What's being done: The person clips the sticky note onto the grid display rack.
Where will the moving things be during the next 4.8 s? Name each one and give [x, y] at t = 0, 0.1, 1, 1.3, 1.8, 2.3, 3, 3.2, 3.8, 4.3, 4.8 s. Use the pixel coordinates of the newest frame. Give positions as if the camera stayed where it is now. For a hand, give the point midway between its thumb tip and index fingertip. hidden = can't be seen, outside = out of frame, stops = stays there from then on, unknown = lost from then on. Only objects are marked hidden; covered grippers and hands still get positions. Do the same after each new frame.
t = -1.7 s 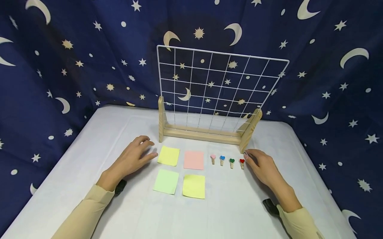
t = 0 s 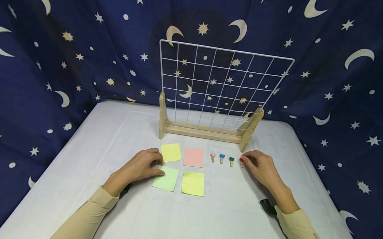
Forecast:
red heart clip: [242, 162] [242, 162] [242, 160] [242, 160] [244, 161] [244, 161] [244, 161] [244, 161] [243, 163] [243, 162] [238, 155]

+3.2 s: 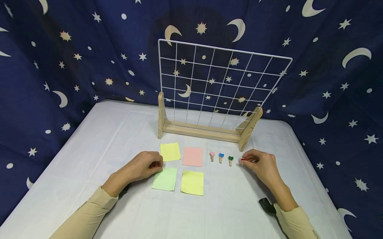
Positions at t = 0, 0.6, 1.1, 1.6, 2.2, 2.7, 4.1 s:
green sticky note: [165, 179] [165, 179] [165, 179] [166, 180] [168, 175] [174, 160] [177, 132]
red heart clip: [243, 160] [242, 162] [242, 161] [237, 154] [225, 143] [219, 137] [201, 124]
left hand: [167, 170] [167, 170] [167, 170] [169, 169] [169, 166] [173, 153] [177, 125]
right hand: [249, 160] [249, 162] [249, 161] [245, 155] [232, 144] [226, 137] [208, 124]

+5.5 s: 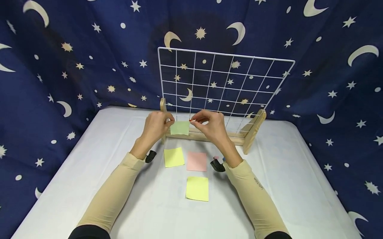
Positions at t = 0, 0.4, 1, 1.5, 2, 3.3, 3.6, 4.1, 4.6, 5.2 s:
green sticky note: [180, 128] [180, 125] [179, 123] [179, 122] stops
red heart clip: [191, 121] [191, 119] [187, 117] [185, 115] stops
left hand: [180, 121] [179, 118] [179, 116] [178, 115] [178, 115] [176, 114] [176, 114] [177, 113] [178, 124] [175, 138]
right hand: [198, 120] [197, 119] [193, 116] [190, 114] [190, 113] [193, 112] [200, 116] [211, 122] [220, 126] [234, 138]

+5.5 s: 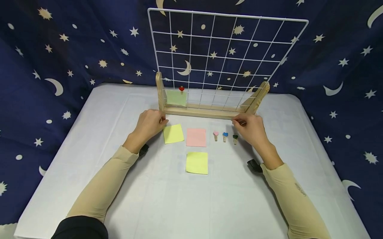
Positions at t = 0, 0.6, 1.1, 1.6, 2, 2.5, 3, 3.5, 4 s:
left hand: [171, 122] [170, 131] [169, 130] [169, 129] [168, 127] stops
right hand: [240, 121] [242, 133] [242, 138] [243, 139] [241, 137] [242, 135] [243, 135] [243, 136] [243, 132]

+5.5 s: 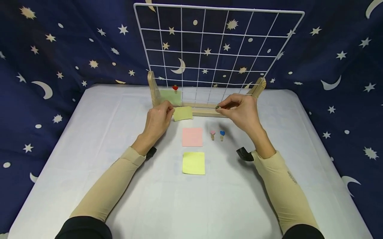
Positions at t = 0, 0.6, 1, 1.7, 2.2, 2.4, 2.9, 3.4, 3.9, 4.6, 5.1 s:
yellow sticky note: [183, 114] [192, 112] [194, 105] [196, 102] stops
green heart clip: [218, 108] [208, 102] [207, 99] [203, 93] stops
left hand: [179, 109] [188, 107] [190, 100] [193, 96] stops
right hand: [225, 108] [215, 101] [213, 99] [209, 93] [208, 92] [207, 92] [208, 89] [208, 89] [208, 89] [209, 88] [211, 88]

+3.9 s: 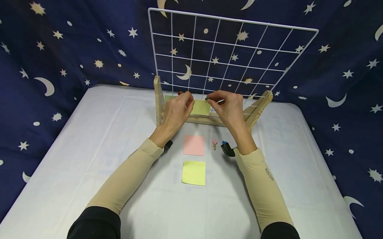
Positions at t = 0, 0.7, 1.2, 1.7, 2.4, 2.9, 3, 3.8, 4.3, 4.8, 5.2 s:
left hand: [198, 101] [198, 101] [197, 102] [200, 109] [199, 120] [196, 131] [195, 132] [194, 140] stops
right hand: [214, 97] [216, 96] [218, 96] [222, 102] [227, 117] [235, 129] [235, 131] [232, 141] [231, 141] [231, 142] [230, 145]

